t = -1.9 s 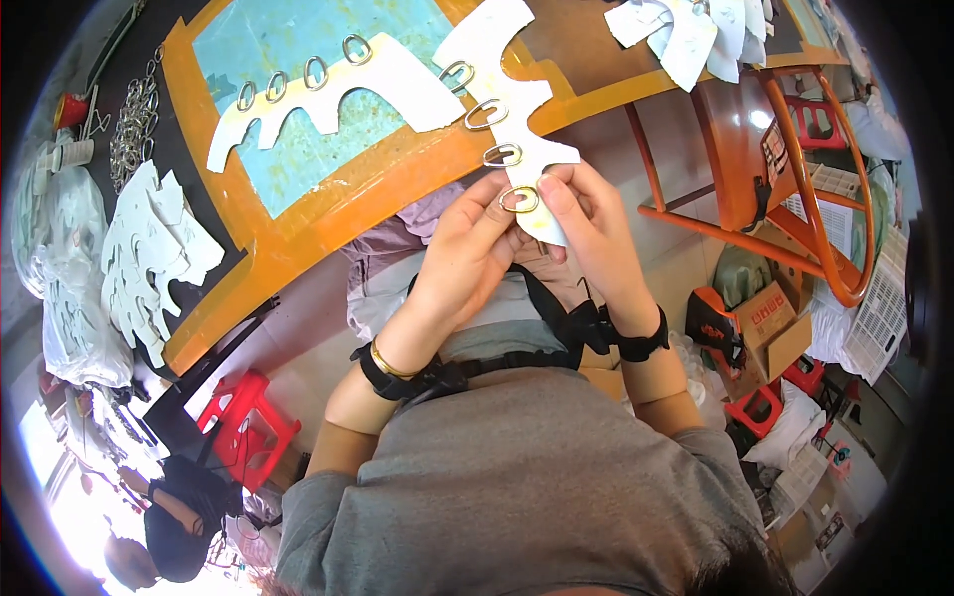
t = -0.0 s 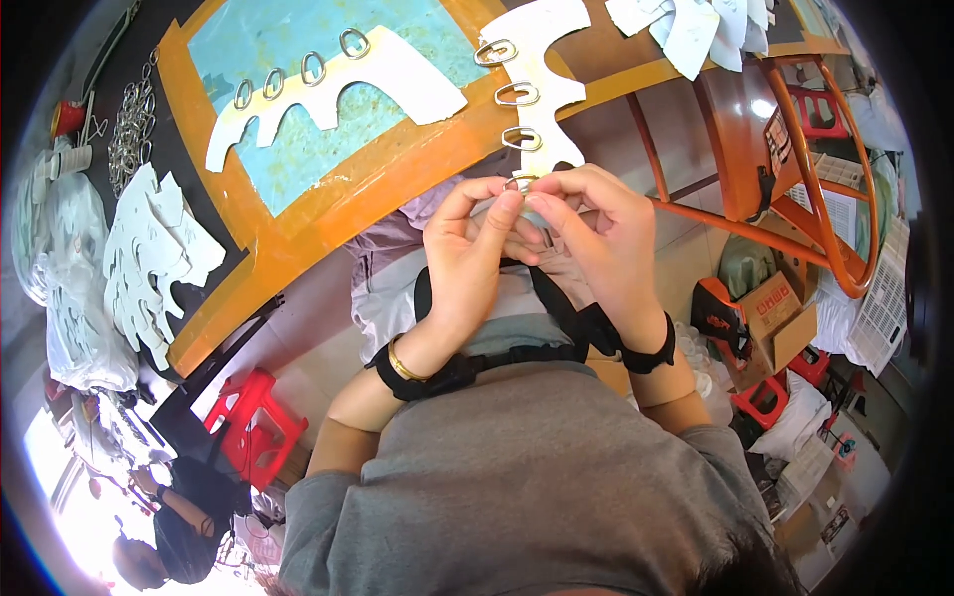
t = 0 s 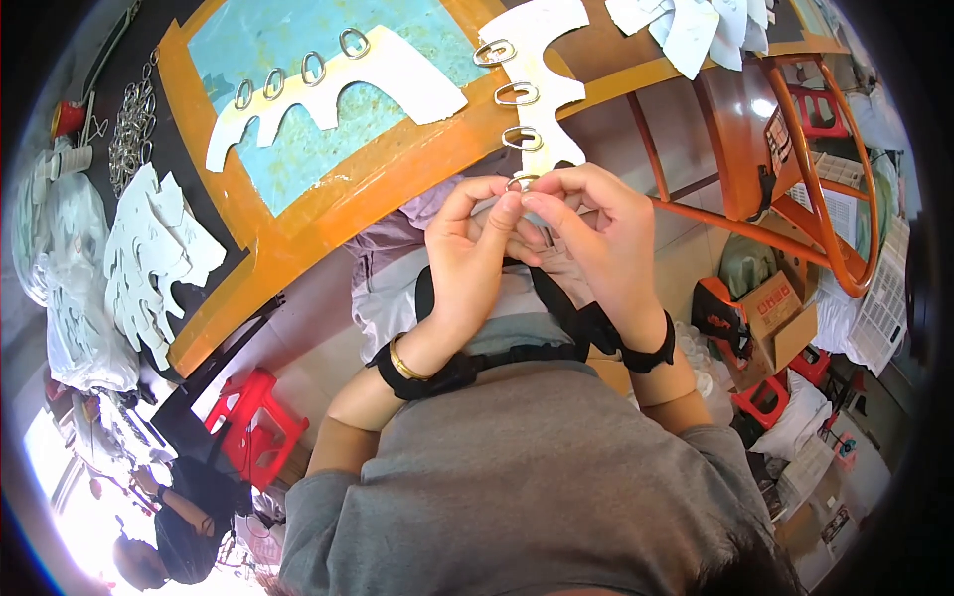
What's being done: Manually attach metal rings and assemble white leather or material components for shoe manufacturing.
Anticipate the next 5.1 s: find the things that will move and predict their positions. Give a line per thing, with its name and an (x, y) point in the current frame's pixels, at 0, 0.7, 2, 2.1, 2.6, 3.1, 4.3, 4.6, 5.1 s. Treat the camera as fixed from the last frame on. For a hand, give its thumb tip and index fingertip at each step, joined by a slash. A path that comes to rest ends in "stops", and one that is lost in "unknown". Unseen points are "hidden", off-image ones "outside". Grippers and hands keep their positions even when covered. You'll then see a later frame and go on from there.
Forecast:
white scalloped leather piece with four metal rings: (540, 107) (538, 115) (541, 126) (540, 126) (540, 126) (550, 129) (537, 109) (516, 103) (514, 99)
left hand: (511, 200)/(511, 188) (475, 182)/(503, 183) (534, 217)/(536, 205) (534, 216)/(537, 210) (530, 211)/(529, 212) (537, 211)/(534, 208) (551, 175)/(554, 186) (554, 166)/(560, 163) (549, 158)/(560, 153)
right hand: (538, 202)/(540, 194) (531, 200)/(535, 197) (547, 189)/(552, 189) (541, 189)/(549, 188) (536, 196)/(548, 195) (548, 193)/(548, 192) (592, 201)/(624, 167) (621, 166)/(631, 141) (576, 180)/(587, 173)

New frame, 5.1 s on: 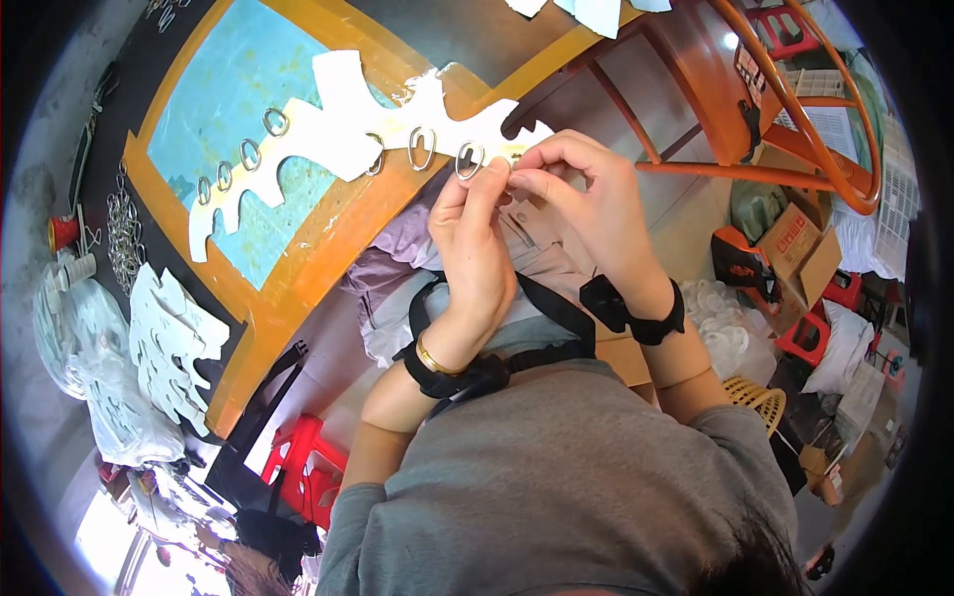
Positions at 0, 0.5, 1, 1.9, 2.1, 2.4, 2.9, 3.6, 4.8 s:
white scalloped leather piece with four metal rings: (435, 122) (440, 125) (441, 140) (451, 142) (456, 139) (449, 138) (451, 142) (446, 138) (443, 135)
left hand: (488, 169)/(499, 160) (497, 168)/(504, 164) (501, 184)/(498, 193) (514, 197)/(505, 199) (514, 199)/(515, 191) (515, 172)/(516, 171) (517, 174)/(513, 186) (518, 176)/(504, 188) (509, 172)/(507, 178)
right hand: (519, 183)/(531, 173) (528, 174)/(540, 165) (527, 183)/(529, 178) (526, 185)/(531, 183) (529, 184)/(536, 185) (543, 178)/(552, 175) (545, 186)/(547, 185) (533, 185)/(533, 195) (537, 192)/(543, 206)

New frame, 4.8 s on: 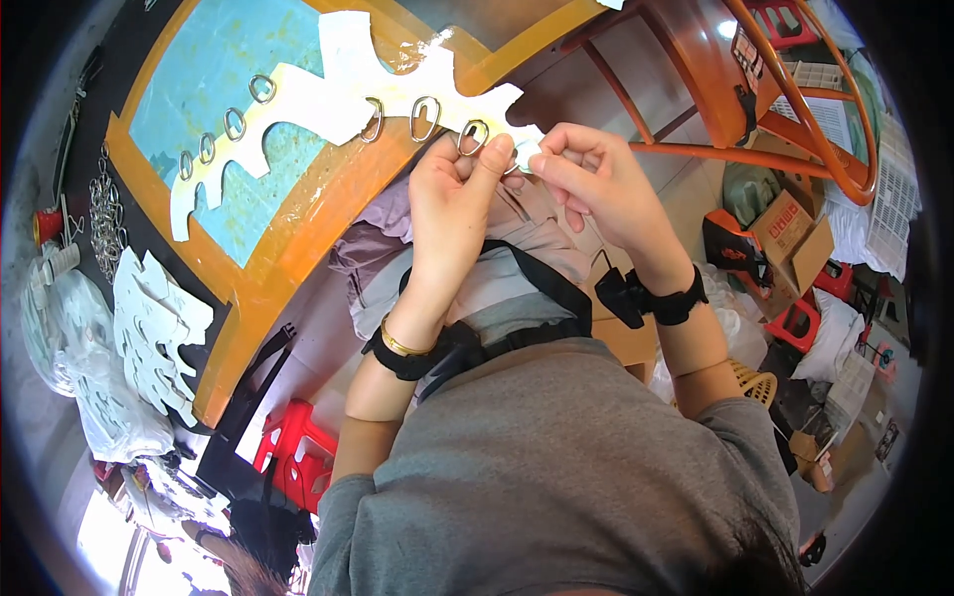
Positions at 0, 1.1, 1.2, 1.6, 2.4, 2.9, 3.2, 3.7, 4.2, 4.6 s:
left hand: (508, 139)/(504, 146) (507, 146)/(501, 143) (513, 155)/(507, 144) (523, 173)/(512, 149) (523, 167)/(509, 146) (512, 162)/(507, 141) (528, 142)/(526, 129) (521, 119)/(512, 92) (513, 115)/(509, 103) (527, 116)/(524, 105)
right hand: (537, 160)/(543, 175) (535, 164)/(545, 175) (535, 166)/(545, 177) (537, 176)/(548, 185) (530, 143)/(541, 136) (527, 145)/(530, 135) (550, 118)/(550, 113) (552, 135)/(550, 130) (550, 132)/(552, 132) (565, 134)/(565, 143)

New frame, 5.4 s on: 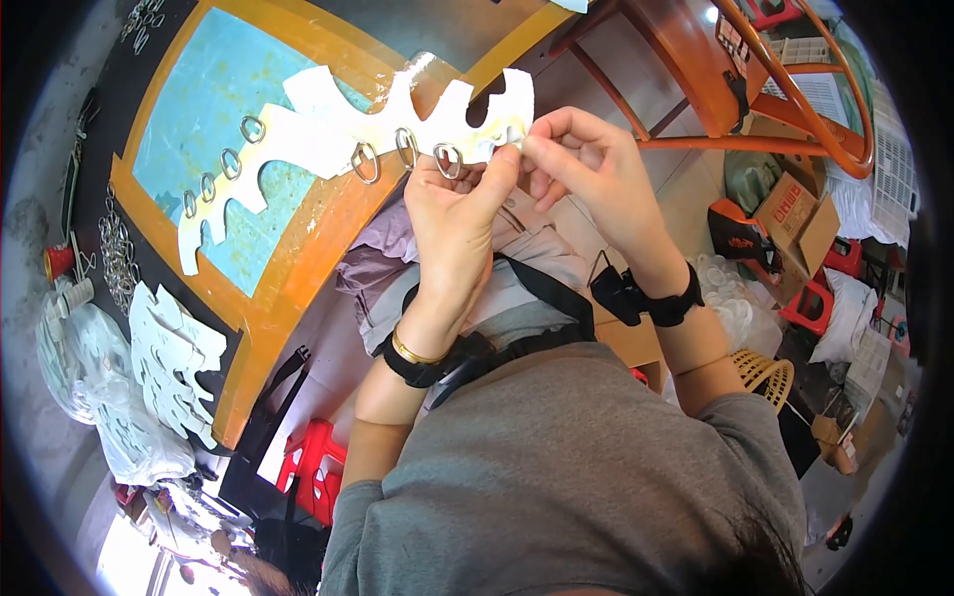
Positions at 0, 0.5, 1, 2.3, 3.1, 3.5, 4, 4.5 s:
white scalloped leather piece with four metal rings: (417, 130) (422, 135) (421, 129) (421, 136) (264, 239) (246, 270) (273, 244) (260, 231)
left hand: (512, 151)/(491, 122) (515, 153)/(511, 132) (506, 147)/(500, 121) (509, 154)/(493, 122) (341, 316)/(254, 277) (257, 295)/(244, 296) (275, 274)/(263, 285) (289, 269)/(247, 296)
right hand: (533, 146)/(527, 148) (535, 140)/(529, 131) (532, 143)/(534, 136) (529, 139)/(544, 108) (330, 228)/(296, 196) (300, 264)/(253, 232) (317, 225)/(260, 205) (313, 256)/(280, 225)

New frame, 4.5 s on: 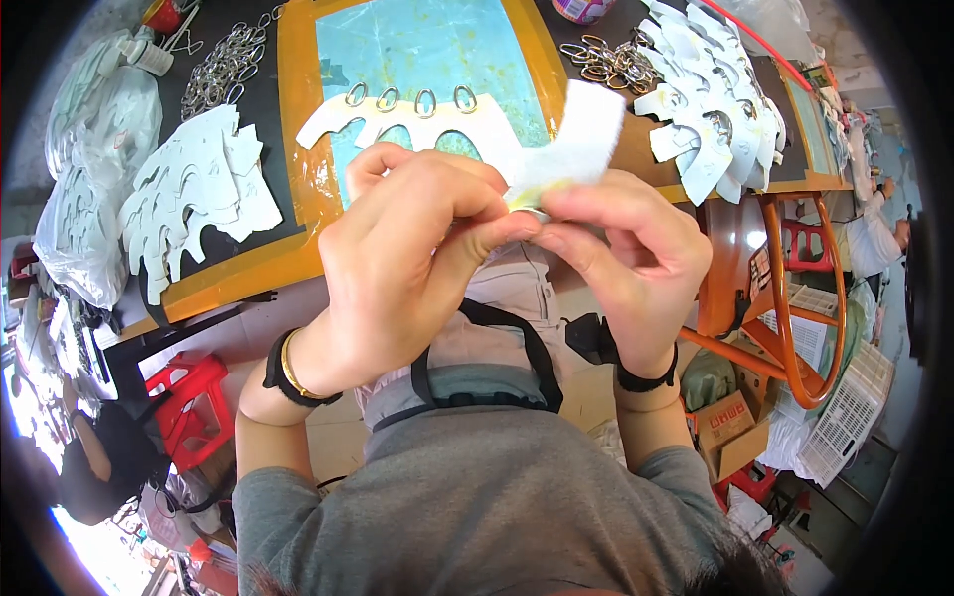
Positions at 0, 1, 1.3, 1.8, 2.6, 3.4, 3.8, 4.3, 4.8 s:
white scalloped leather piece with four metal rings: (534, 186) (531, 188) (526, 230) (512, 220) (515, 185) (512, 222) (497, 203) (512, 210) (510, 215)
left hand: (513, 222)/(485, 212) (515, 225)/(486, 226) (516, 234)/(476, 192) (536, 270)/(532, 240) (519, 198)/(504, 209) (548, 251)/(542, 259) (528, 210)/(534, 232) (535, 236)/(518, 251) (520, 246)/(500, 244)
right hand: (546, 230)/(556, 197) (536, 212)/(554, 212) (553, 212)/(585, 160) (531, 228)/(565, 174) (544, 199)/(562, 195) (563, 231)/(577, 206) (553, 226)/(565, 182) (539, 237)/(540, 217) (547, 231)/(530, 233)

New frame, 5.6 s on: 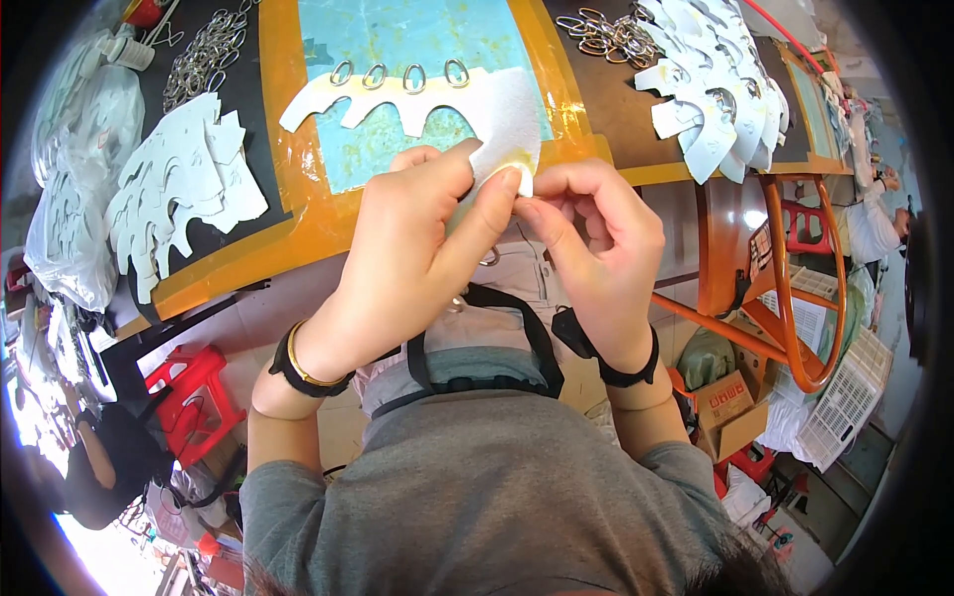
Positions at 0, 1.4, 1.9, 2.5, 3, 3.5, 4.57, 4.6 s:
white scalloped leather piece with four metal rings: (495, 164) (482, 165) (481, 178) (478, 183) (509, 175) (525, 178) (527, 199) (530, 195)
left hand: (509, 186)/(495, 194) (511, 174)/(474, 205) (508, 206)/(498, 189) (453, 143)/(451, 110) (479, 188)/(486, 169) (482, 186)/(479, 167) (519, 231)/(503, 198) (522, 236)/(505, 203)
right hand: (522, 208)/(540, 198) (541, 185)/(537, 187) (530, 183)/(534, 183) (548, 180)/(539, 167) (534, 202)/(532, 187) (539, 201)/(538, 194) (553, 214)/(547, 198) (551, 215)/(546, 199)

